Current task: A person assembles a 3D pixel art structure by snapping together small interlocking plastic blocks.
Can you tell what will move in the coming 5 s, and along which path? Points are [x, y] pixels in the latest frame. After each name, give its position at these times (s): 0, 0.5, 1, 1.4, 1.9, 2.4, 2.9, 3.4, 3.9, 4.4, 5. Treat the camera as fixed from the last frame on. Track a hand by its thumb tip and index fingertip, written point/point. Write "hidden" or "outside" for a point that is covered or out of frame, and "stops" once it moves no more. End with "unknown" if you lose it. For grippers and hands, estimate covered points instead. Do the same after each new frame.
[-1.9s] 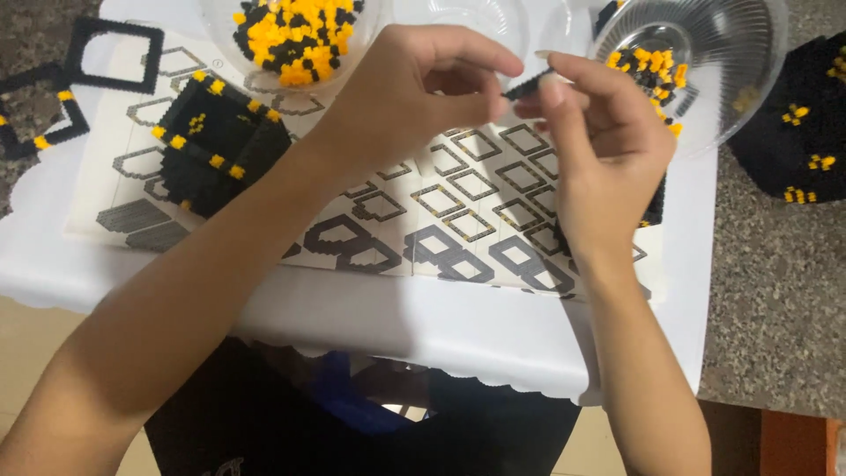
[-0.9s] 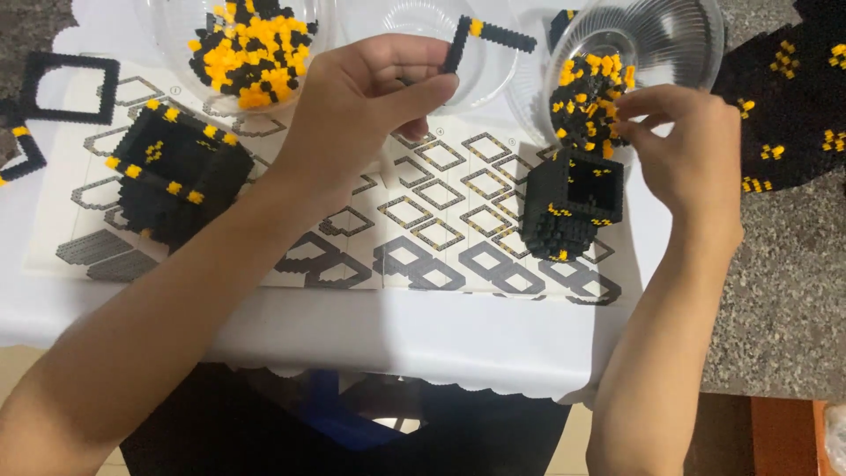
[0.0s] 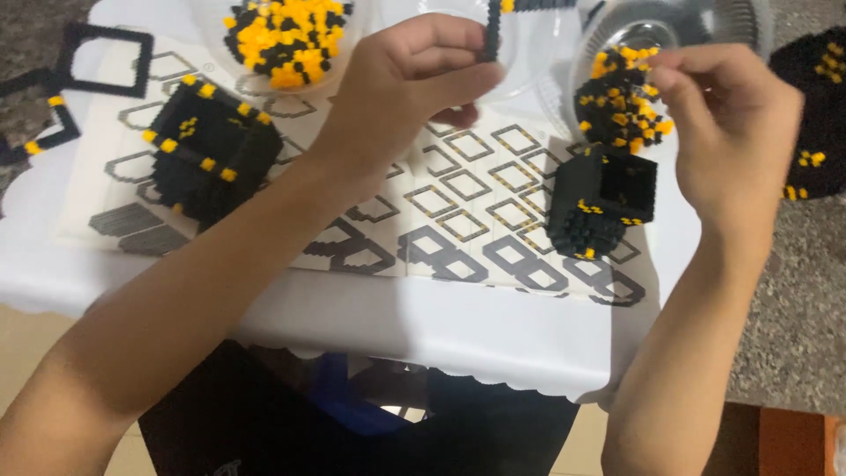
L-shaped black and yellow block strip: [498, 11] [486, 14] [480, 18] [481, 11] [477, 12] [485, 20] [471, 152] [459, 176] [434, 178] [439, 166] [434, 167]
small white plastic hammer: [414, 160] [414, 160] [414, 160] [414, 160] [414, 160] [414, 160] [406, 157] [398, 153] [425, 167] [449, 141] [444, 193]
tiny black block: [652, 69] [514, 97] [510, 93] [505, 95] [506, 93] [496, 101] hidden hidden hidden hidden hidden
left hand: [497, 75]/[492, 45] [494, 85]/[490, 8] [495, 84]/[482, 50] [492, 82]/[479, 45] [488, 79]/[476, 42] [490, 89]/[475, 60] [458, 174]/[469, 159] [345, 182]/[378, 157] [400, 185]/[422, 168] [419, 162]/[431, 154] [422, 206]/[419, 202]
right hand: [661, 65]/[659, 66] [522, 108]/[535, 88] [517, 105]/[541, 84] [517, 110]/[534, 87] [516, 110]/[534, 88] [520, 109]/[538, 79] [469, 148]/[470, 137] [437, 236]/[445, 140] [422, 220]/[428, 129] [435, 219]/[441, 154] [446, 227]/[433, 153]

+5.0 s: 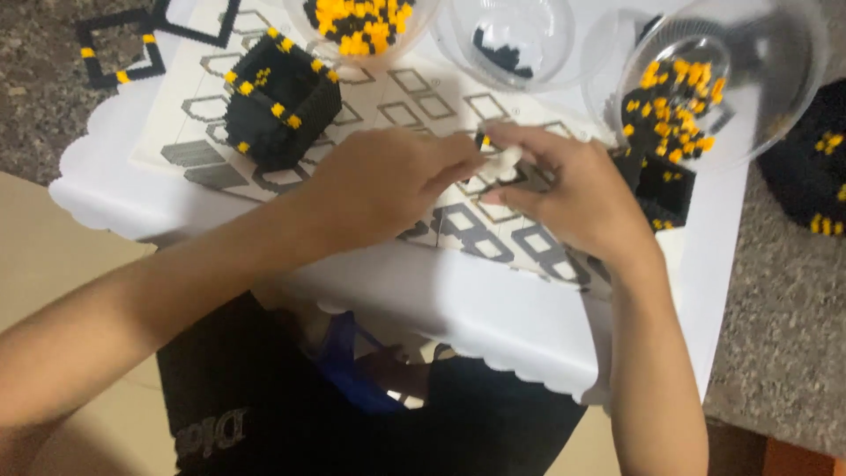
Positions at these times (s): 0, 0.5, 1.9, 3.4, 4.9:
L-shaped black and yellow block strip: [484, 140] [479, 148] [484, 150] [586, 80] [549, 48]
small white plastic hammer: [489, 167] [487, 129] [476, 150] hidden hidden
left hand: [472, 168]/[466, 169] [457, 143]/[468, 138] [460, 156]/[461, 150] [578, 99]/[578, 83] [535, 57]/[549, 44]
right hand: [486, 198]/[484, 127] [505, 175]/[486, 143] [527, 160]/[503, 117] [664, 83]/[688, 41] [673, 110]/[674, 99]

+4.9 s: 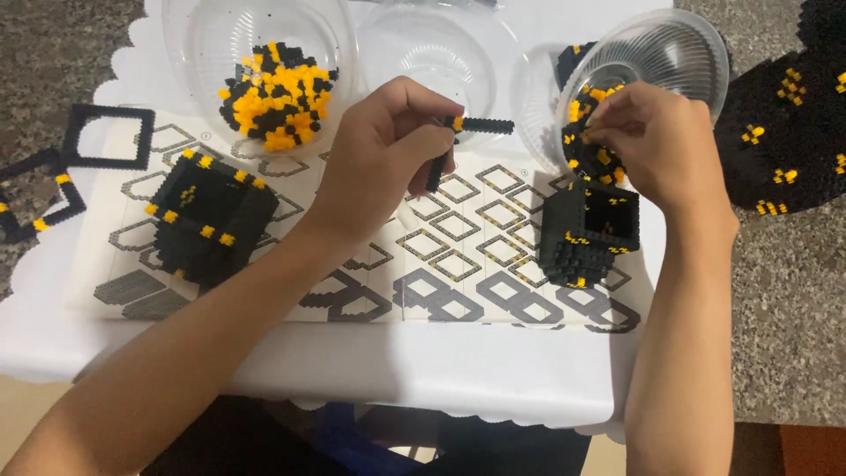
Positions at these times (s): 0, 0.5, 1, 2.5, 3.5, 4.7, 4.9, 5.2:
L-shaped black and yellow block strip: [457, 126] [456, 127] [459, 130] [466, 134] [467, 136] [480, 100] [479, 102] [478, 107]
tiny yellow block: hidden hidden hidden hidden [573, 146] [493, 162] stops
left hand: [446, 136]/[457, 122] [447, 137]/[458, 124] [448, 139]/[461, 128] [456, 148]/[463, 131] [456, 147]/[464, 133] [472, 156]/[484, 84] [474, 161]/[482, 87] [471, 152]/[481, 99]
right hand: [598, 136]/[596, 127] [588, 143]/[584, 141] [590, 144]/[585, 135] [610, 118]/[609, 102] [589, 150]/[580, 144] [502, 168]/[501, 154] stops

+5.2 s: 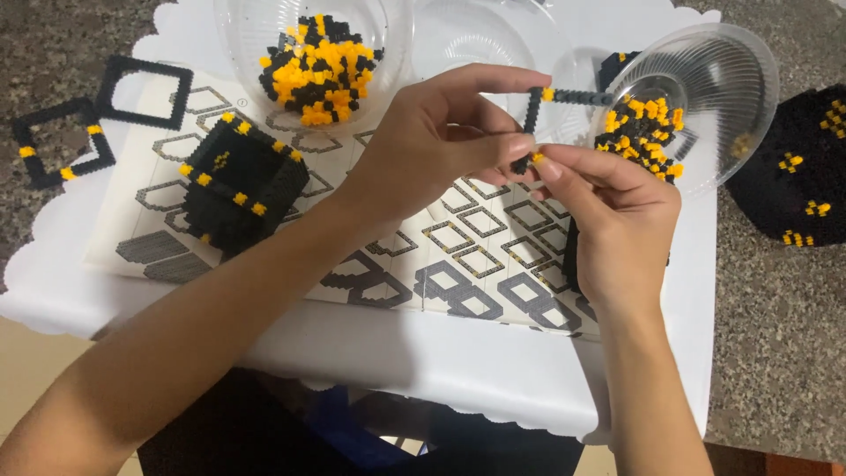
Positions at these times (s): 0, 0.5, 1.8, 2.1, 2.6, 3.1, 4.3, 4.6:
L-shaped black and yellow block strip: [542, 97] [538, 88] [541, 88] [540, 91] [485, 193] [476, 211] stops
small white plastic hammer: hidden hidden hidden hidden hidden [430, 205] [488, 188] [474, 238]
tiny yellow block: [538, 157] [537, 160] [538, 162] [534, 164] [466, 242] [472, 251] stops
left hand: [528, 142]/[544, 89] [528, 141]/[544, 78] [531, 142]/[548, 79] [530, 141]/[547, 83] [448, 204]/[483, 186] [400, 220]/[410, 208] [443, 208]/[464, 189] [414, 258]/[456, 231]
right hand: [545, 167]/[550, 151] [541, 170]/[548, 153] [543, 177]/[553, 156] [540, 176]/[553, 134] [514, 185]/[510, 177] [476, 258]/[479, 189] [480, 274]/[488, 185] [478, 273]/[478, 179]

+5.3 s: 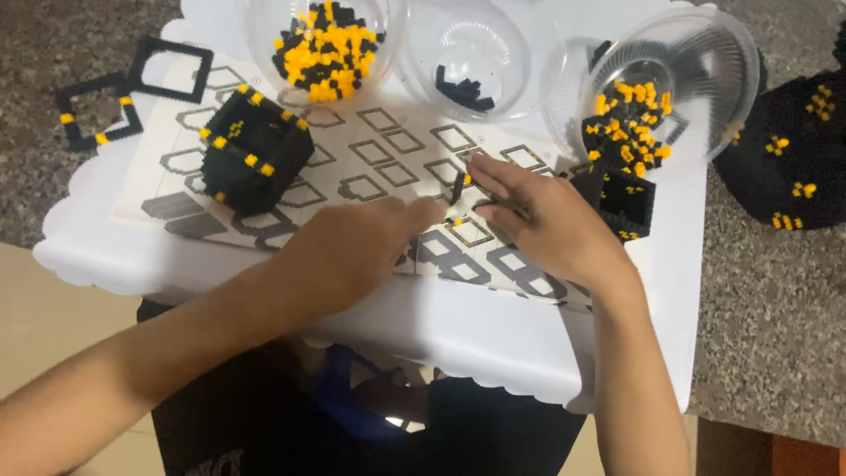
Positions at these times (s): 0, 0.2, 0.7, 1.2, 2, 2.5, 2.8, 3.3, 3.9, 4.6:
L-shaped black and yellow block strip: [463, 181] [464, 181] [463, 186] [464, 182] [463, 195] [493, 136] [508, 120] [513, 117] [531, 116] [540, 123]
small white plastic hammer: [446, 212] [485, 145] [478, 162] [456, 204] [423, 167] [398, 168] [381, 169] stops
tiny yellow block: [457, 222] [458, 222] [457, 224] [458, 221] [478, 237] [472, 185] [477, 170] [472, 140] [482, 123] [511, 104]
left hand: [396, 237]/[437, 212] [449, 172]/[469, 152] [437, 194]/[467, 164] [407, 224]/[443, 203] [378, 188]/[412, 170] [492, 137]/[495, 136] [456, 71]/[468, 73] [315, 97]/[341, 103] [321, 91]/[350, 99] [322, 96]/[352, 96]
right hand: [486, 210]/[473, 156] [502, 201]/[480, 143] [498, 202]/[484, 197] [491, 199]/[475, 155] [497, 201]/[474, 160] [512, 145]/[518, 106] [530, 132]/[543, 104] [526, 135]/[515, 94] [540, 128]/[542, 109] [537, 134]/[539, 113]

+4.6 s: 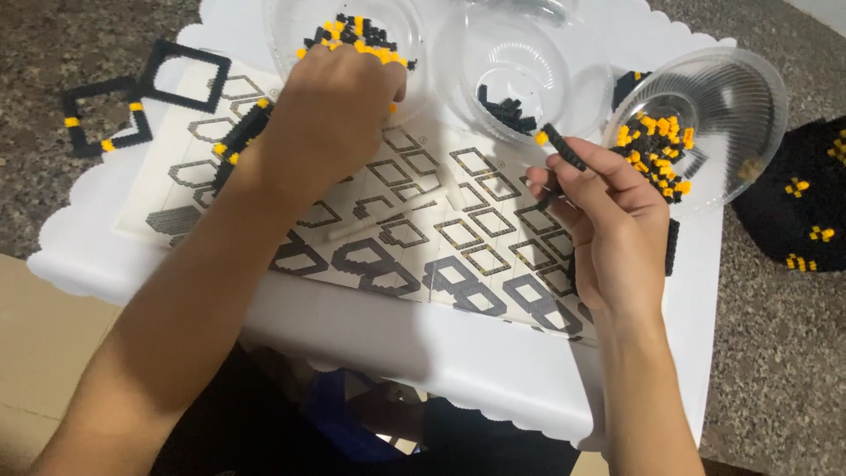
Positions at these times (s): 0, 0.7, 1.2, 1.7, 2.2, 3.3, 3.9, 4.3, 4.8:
L-shaped black and yellow block strip: [570, 159] [560, 172] [541, 209] [515, 211] [509, 209] [507, 206] [513, 208] stops
tiny yellow block: [541, 138] [552, 134] [539, 156] [534, 158] stops
tiny black block: hidden hidden [529, 111] [532, 148] [527, 150] [526, 153] stops
left hand: [339, 112]/[370, 114] [379, 35]/[398, 27] [517, 125]/[524, 96] [523, 152]/[536, 139] [519, 156]/[532, 140] [517, 158]/[533, 152] [518, 155]/[533, 145] [519, 153]/[537, 147] [517, 158]/[534, 154]
right hand: [566, 170]/[569, 148] [555, 171]/[569, 165] [547, 175]/[541, 168] [533, 178]/[539, 184] [531, 177]/[531, 185] [528, 179]/[531, 185] [533, 177]/[540, 169] stops

